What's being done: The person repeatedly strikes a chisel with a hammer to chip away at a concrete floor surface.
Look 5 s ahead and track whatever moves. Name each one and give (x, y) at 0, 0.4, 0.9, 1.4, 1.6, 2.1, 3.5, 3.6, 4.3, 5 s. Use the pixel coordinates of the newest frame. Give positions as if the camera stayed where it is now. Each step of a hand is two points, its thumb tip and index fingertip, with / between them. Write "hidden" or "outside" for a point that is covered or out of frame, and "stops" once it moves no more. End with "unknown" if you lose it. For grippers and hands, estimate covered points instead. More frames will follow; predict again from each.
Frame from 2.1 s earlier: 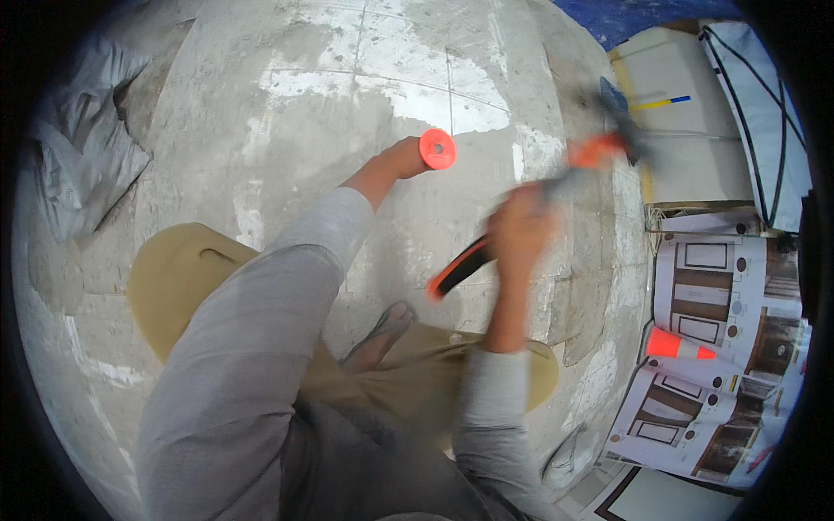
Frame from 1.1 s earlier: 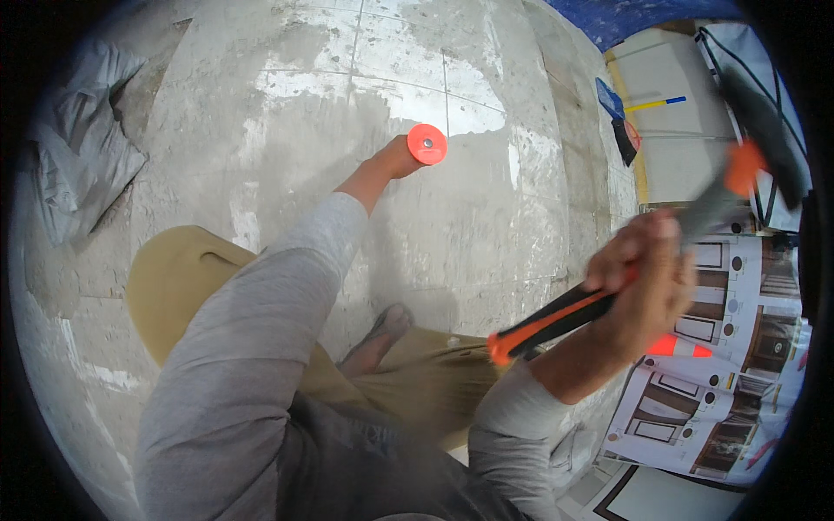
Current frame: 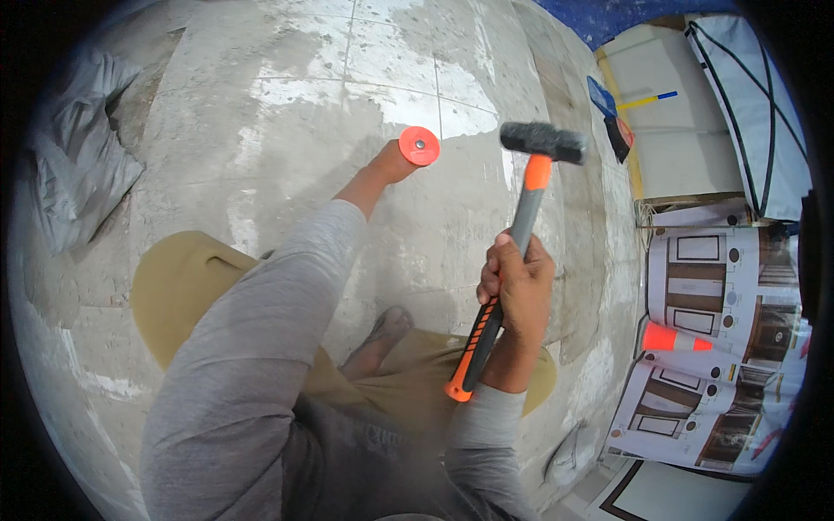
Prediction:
sledge hammer with orange and grey handle: (519, 237) (683, 209) (467, 254) (515, 237) (605, 222) (449, 232) (465, 237) (478, 248) (571, 235) (471, 256)
right hand: (504, 236)/(502, 246) (690, 173)/(681, 170) (452, 251)/(454, 261) (504, 235)/(501, 245) (596, 213)/(588, 218) (444, 236)/(444, 244) (450, 236)/(450, 245) (462, 245)/(462, 253) (563, 230)/(554, 241) (456, 255)/(458, 264)

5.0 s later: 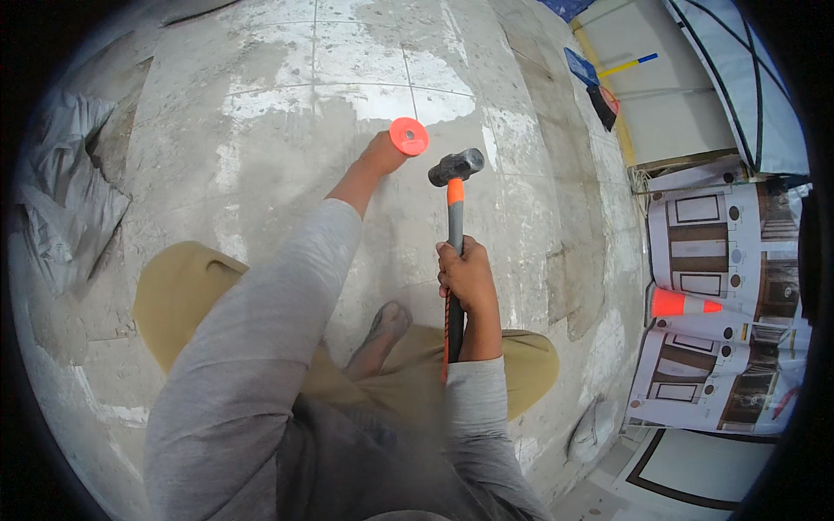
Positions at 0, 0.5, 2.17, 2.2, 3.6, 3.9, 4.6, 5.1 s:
sledge hammer with orange and grey handle: (455, 242) (517, 210) (597, 161) (557, 160) (457, 207) (457, 243) (627, 189) (445, 230)
steel chisel with orange hand guard: (405, 137) (402, 139) (422, 145) (417, 145) (423, 142) (405, 133) (415, 143) (417, 143)
left hand: (418, 144)/(410, 137) (415, 152)/(407, 138) (431, 158)/(423, 150) (432, 157)/(424, 149) (433, 155)/(429, 143) (422, 145)/(414, 134) (428, 156)/(420, 144) (432, 154)/(430, 146)
right hand: (439, 244)/(442, 253) (503, 207)/(500, 219) (570, 144)/(560, 163) (529, 156)/(525, 173) (455, 203)/(458, 211) (443, 242)/(444, 251) (620, 163)/(606, 176) (435, 229)/(438, 239)

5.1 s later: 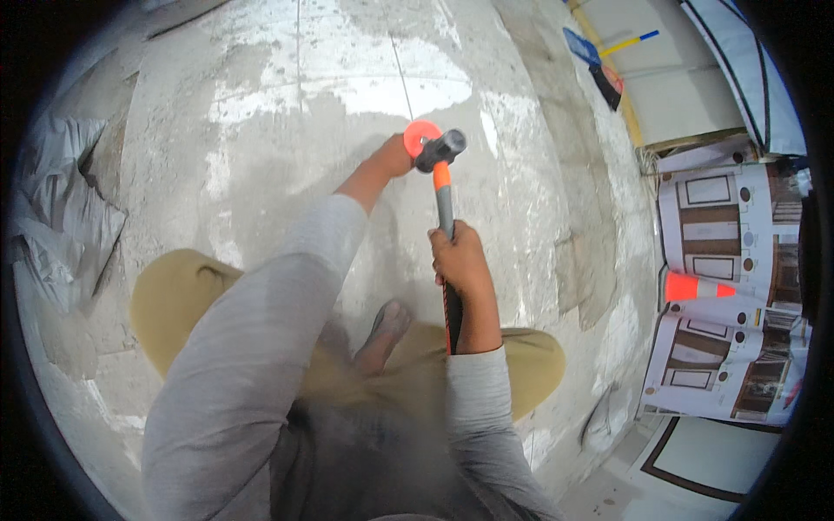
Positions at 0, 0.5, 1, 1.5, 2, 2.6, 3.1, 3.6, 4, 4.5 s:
sledge hammer with orange and grey handle: (447, 229) (444, 263) (396, 283) (398, 294) (474, 260) (442, 263) (495, 267) (638, 269) (456, 270) (504, 283)
steel chisel with orange hand guard: (418, 139) (355, 122) (385, 153) (431, 190) (425, 180) (419, 180) (441, 192) (431, 181) (433, 184) (440, 189)
left hand: (434, 150)/(433, 142) (376, 127)/(369, 115) (395, 154)/(389, 146) (444, 198)/(440, 190) (442, 187)/(438, 175) (437, 190)/(435, 176) (455, 197)/(452, 189) (445, 185)/(441, 169) (451, 193)/(448, 177) (448, 194)/(444, 189)
right hand: (436, 229)/(441, 238) (428, 267)/(432, 273) (388, 283)/(387, 287) (390, 288)/(389, 290) (464, 256)/(464, 262) (433, 255)/(436, 263) (483, 262)/(483, 271) (621, 231)/(613, 235) (444, 268)/(445, 278) (491, 276)/(487, 285)

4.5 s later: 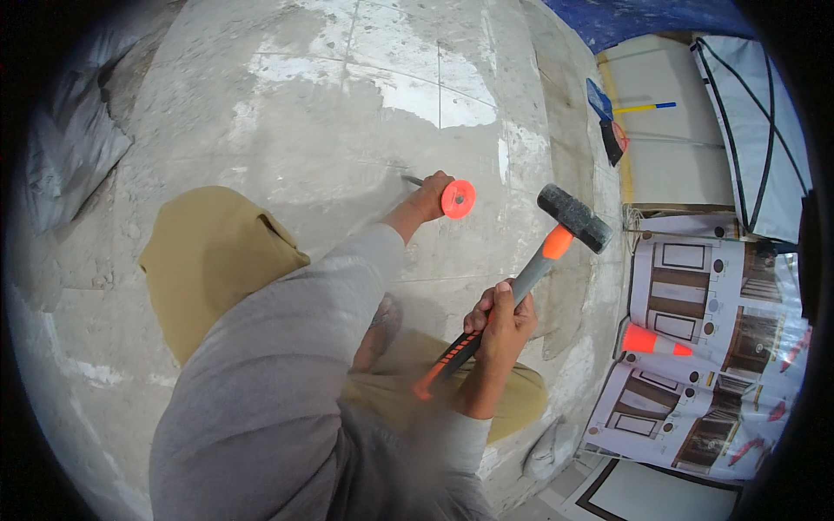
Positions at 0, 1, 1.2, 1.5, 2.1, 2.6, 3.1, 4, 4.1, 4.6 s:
sledge hammer with orange and grey handle: (515, 292) (611, 298) (447, 275) (478, 282) (662, 290) (452, 276) (513, 279) (475, 293) (485, 290) (661, 323)
steel chisel with orange hand guard: (448, 195) (444, 189) (426, 192) (449, 200) (433, 181) (432, 195) (443, 198) (446, 208) (440, 203) (436, 193)
left hand: (456, 202)/(452, 196) (458, 199)/(454, 180) (441, 203)/(441, 193) (458, 208)/(458, 201) (444, 186)/(443, 175) (449, 202)/(447, 192) (455, 206)/(454, 197) (453, 215)/(454, 205) (452, 213)/(452, 204) (448, 201)/(446, 189)
right hand: (505, 284)/(499, 291) (576, 272)/(569, 270) (437, 274)/(437, 281) (469, 277)/(465, 287) (668, 264)/(657, 261) (440, 273)/(439, 284) (503, 276)/(497, 283) (461, 285)/(459, 295) (475, 288)/(473, 298) (671, 301)/(650, 308)

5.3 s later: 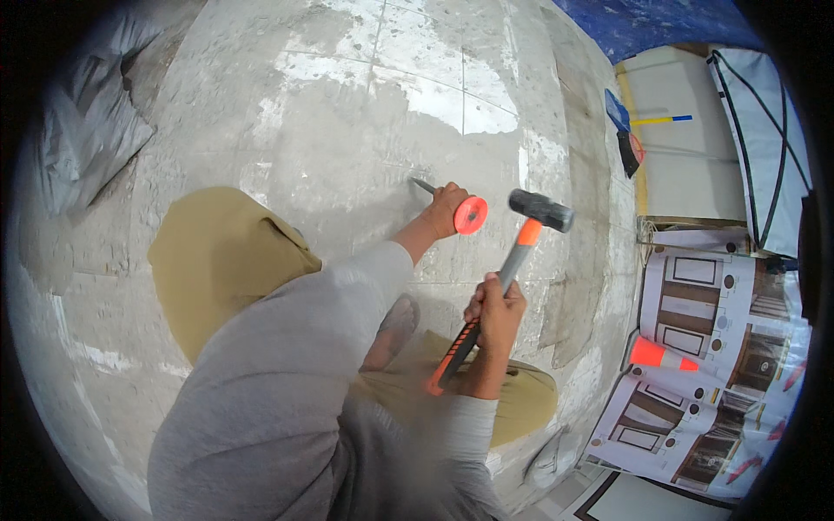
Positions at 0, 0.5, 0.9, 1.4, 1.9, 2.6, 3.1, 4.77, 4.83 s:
sledge hammer with orange and grey handle: (503, 279) (639, 292) (461, 259) (513, 279) (664, 302) (440, 283) (402, 297) (466, 281) (472, 282)
steel chisel with orange hand guard: (460, 208) (452, 188) (445, 182) (462, 199) (444, 185) (458, 193) (452, 209) stops
left hand: (467, 215)/(465, 206) (465, 195)/(464, 183) (450, 200)/(449, 185) (472, 206)/(469, 198) (458, 194)/(457, 182) (470, 199)/(466, 188) (461, 215)/(461, 203) stops
right hand: (491, 274)/(487, 284) (639, 278)/(627, 280) (461, 266)/(462, 271) (500, 278)/(496, 288) (649, 264)/(639, 265) (430, 281)/(428, 282) (390, 299)/(390, 299) (453, 280)/(451, 291) (460, 281)/(457, 292)

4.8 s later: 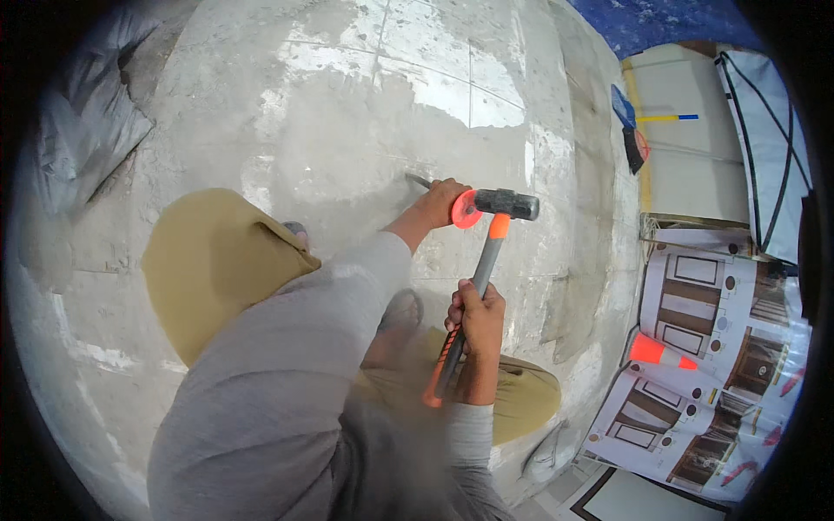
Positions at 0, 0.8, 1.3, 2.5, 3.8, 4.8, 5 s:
sledge hammer with orange and grey handle: (478, 283) (596, 311) (491, 290) (480, 281) (497, 275) (455, 273) (497, 280)
steel chisel with orange hand guard: (456, 203) (458, 192) (461, 193) (448, 189) (455, 191) (435, 187) (437, 184)
left hand: (468, 212)/(466, 201) (470, 201)/(468, 190) (471, 199)/(469, 192) (460, 197)/(460, 188) (463, 198)/(460, 190) (451, 198)/(451, 184) (447, 192)/(446, 183)
right hand: (466, 282)/(463, 293) (577, 285)/(575, 289) (478, 288)/(476, 296) (466, 280)/(464, 291) (481, 274)/(476, 285) (441, 271)/(442, 279) (482, 278)/(479, 289)

